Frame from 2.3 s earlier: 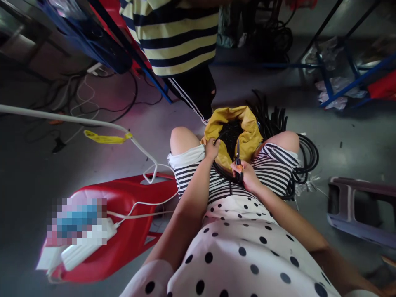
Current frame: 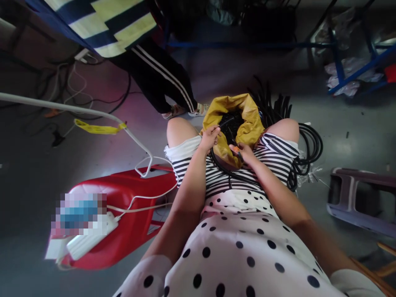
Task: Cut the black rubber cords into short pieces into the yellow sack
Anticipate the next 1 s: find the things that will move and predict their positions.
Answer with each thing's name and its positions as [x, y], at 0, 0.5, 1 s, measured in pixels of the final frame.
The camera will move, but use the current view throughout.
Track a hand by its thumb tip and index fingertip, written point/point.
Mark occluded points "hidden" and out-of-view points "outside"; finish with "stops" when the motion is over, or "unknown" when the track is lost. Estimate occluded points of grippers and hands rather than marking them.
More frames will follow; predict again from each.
orange-handled scissors: [234, 147] [239, 139] [251, 135]
left hand: [223, 125]/[220, 127] [222, 125]/[221, 125] [230, 140]/[230, 140]
right hand: [228, 145]/[236, 150] [232, 140]/[240, 143] [242, 133]/[247, 136]

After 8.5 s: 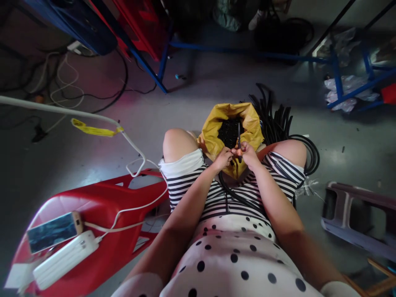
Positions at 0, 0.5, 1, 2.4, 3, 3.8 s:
orange-handled scissors: [240, 150] [246, 143] [241, 143] [233, 154] [235, 154] hidden
left hand: [232, 154]/[230, 152] [231, 147]/[230, 148] [222, 144]/[223, 142] [220, 143]/[223, 139] [223, 149]/[228, 145] [226, 147]/[228, 147]

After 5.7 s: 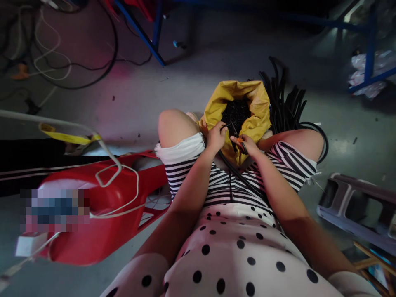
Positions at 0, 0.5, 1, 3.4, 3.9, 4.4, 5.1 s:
orange-handled scissors: [238, 139] [238, 140] [239, 141] [229, 145] [229, 144] [235, 163] [244, 139]
black rubber cord length: [233, 171] [233, 171] [234, 171] [239, 177] [235, 175] [231, 168] [233, 170]
left hand: [225, 128]/[227, 126] [225, 129]/[228, 127] [223, 130]/[225, 130] [227, 134]/[225, 133] [227, 126]/[224, 128] [215, 115]/[215, 121] [228, 120]/[225, 121]
right hand: [228, 136]/[239, 141] [227, 136]/[240, 142] [227, 136]/[240, 143] [252, 126]/[250, 125] [230, 149]/[230, 143] [225, 165]/[237, 160] [236, 138]/[245, 143]

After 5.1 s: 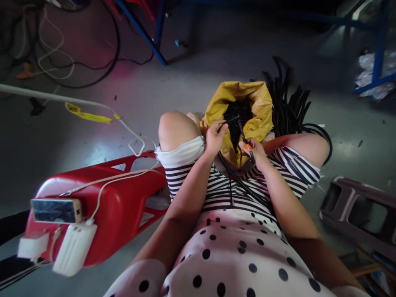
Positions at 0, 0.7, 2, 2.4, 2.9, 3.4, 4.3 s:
orange-handled scissors: [245, 142] [244, 143] [243, 146] [243, 146] [239, 147] [237, 145] [239, 144]
left hand: [229, 123]/[227, 123] [228, 127]/[230, 124] [230, 129]/[233, 125] [231, 133]/[234, 129] [225, 136]/[224, 137] [222, 131]/[224, 129] [227, 134]/[230, 130]
right hand: [237, 142]/[246, 146] [235, 143]/[245, 148] [233, 144]/[245, 150] [232, 142]/[243, 150] stops

